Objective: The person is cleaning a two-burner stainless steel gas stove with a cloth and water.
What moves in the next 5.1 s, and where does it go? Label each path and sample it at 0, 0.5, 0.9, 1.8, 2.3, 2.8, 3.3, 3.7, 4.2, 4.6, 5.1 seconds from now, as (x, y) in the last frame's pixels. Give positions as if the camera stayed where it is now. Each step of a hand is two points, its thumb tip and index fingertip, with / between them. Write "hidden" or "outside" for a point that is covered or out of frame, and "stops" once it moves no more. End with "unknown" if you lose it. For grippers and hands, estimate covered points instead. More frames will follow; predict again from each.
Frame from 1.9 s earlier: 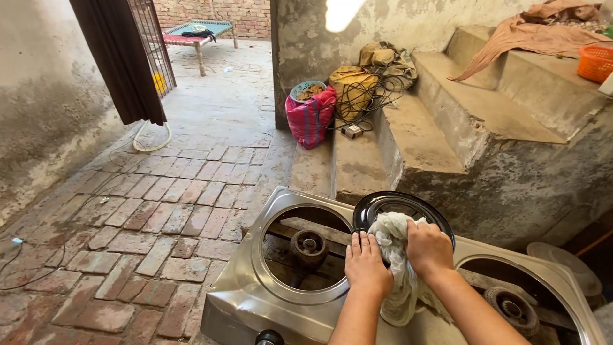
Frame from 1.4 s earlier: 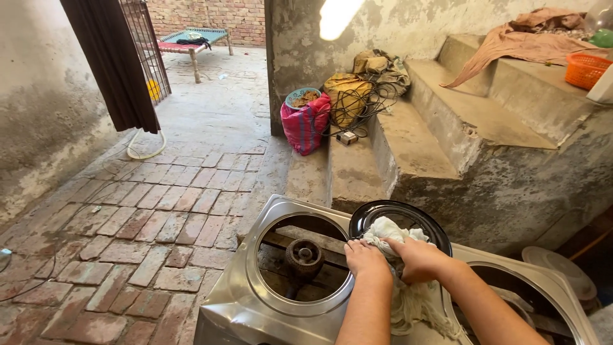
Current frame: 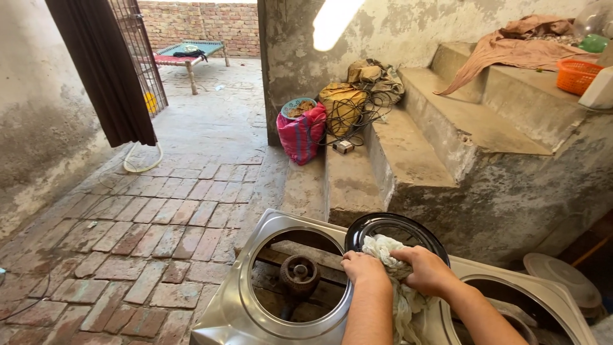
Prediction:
white cleaning cloth: (395, 278) (408, 254) (411, 281) (402, 273) (418, 272) (406, 280) (403, 265) (407, 274) (419, 269) (411, 276) (373, 247)
black round burner pan support: (397, 248) (396, 247) (394, 247) (398, 249) (393, 247) (403, 252) (408, 253) (403, 249) (399, 250) (407, 249) (405, 251)
left hand: (382, 273)/(369, 259) (382, 276)/(363, 244) (383, 281)/(365, 249) (385, 282)/(369, 253) (382, 281)/(367, 250) (382, 279)/(369, 254) (385, 280)/(367, 249) (384, 279)/(364, 246) (382, 277)/(365, 251) (381, 278)/(366, 250) (387, 283)/(376, 277)
right hand: (411, 280)/(393, 253) (424, 249)/(420, 242) (418, 286)/(404, 245) (413, 260)/(402, 249) (418, 279)/(426, 248) (413, 283)/(395, 258) (410, 264)/(418, 246) (421, 290)/(421, 267) (412, 292)/(429, 251) (420, 280)/(419, 258) (357, 254)/(350, 242)

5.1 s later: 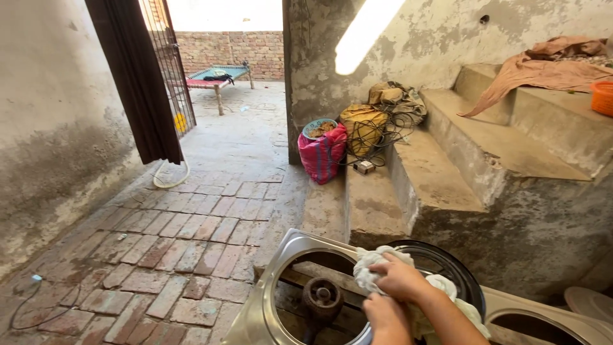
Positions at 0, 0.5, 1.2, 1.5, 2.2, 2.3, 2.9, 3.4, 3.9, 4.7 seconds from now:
white cleaning cloth: (393, 276) (403, 279) (399, 261) (424, 269) (436, 305) (437, 309) (421, 288) (401, 248) (431, 254) (413, 269)
black round burner pan support: (426, 282) (429, 287) (422, 288) (432, 289) (429, 284) (428, 284) (449, 284) (436, 260) (454, 296) (444, 305)
left hand: (407, 315)/(396, 308) (415, 325)/(402, 319) (413, 310)/(396, 291) (419, 316)/(397, 288) (403, 306)/(395, 282) (398, 307)/(392, 284) (426, 306)/(392, 267) (400, 257)/(359, 243) (480, 287)/(426, 241) (426, 247)/(414, 253)
right hand: (376, 283)/(369, 269) (390, 274)/(394, 261) (404, 285)/(389, 259) (410, 273)/(432, 259) (456, 296)/(461, 328) (461, 293)/(464, 326) (456, 318)/(460, 299) (449, 276)/(451, 262) (440, 223)/(440, 242) (433, 238)/(443, 260)

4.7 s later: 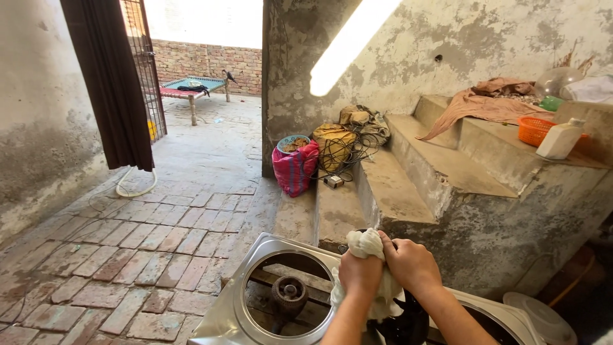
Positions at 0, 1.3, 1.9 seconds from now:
white cleaning cloth: (366, 264) (395, 320) (324, 270)
left hand: (377, 243)/(367, 250) outside/(379, 338) (346, 263)/(336, 244)
right hand: (381, 234)/(391, 255) (407, 250)/(413, 284) (371, 244)/(379, 272)

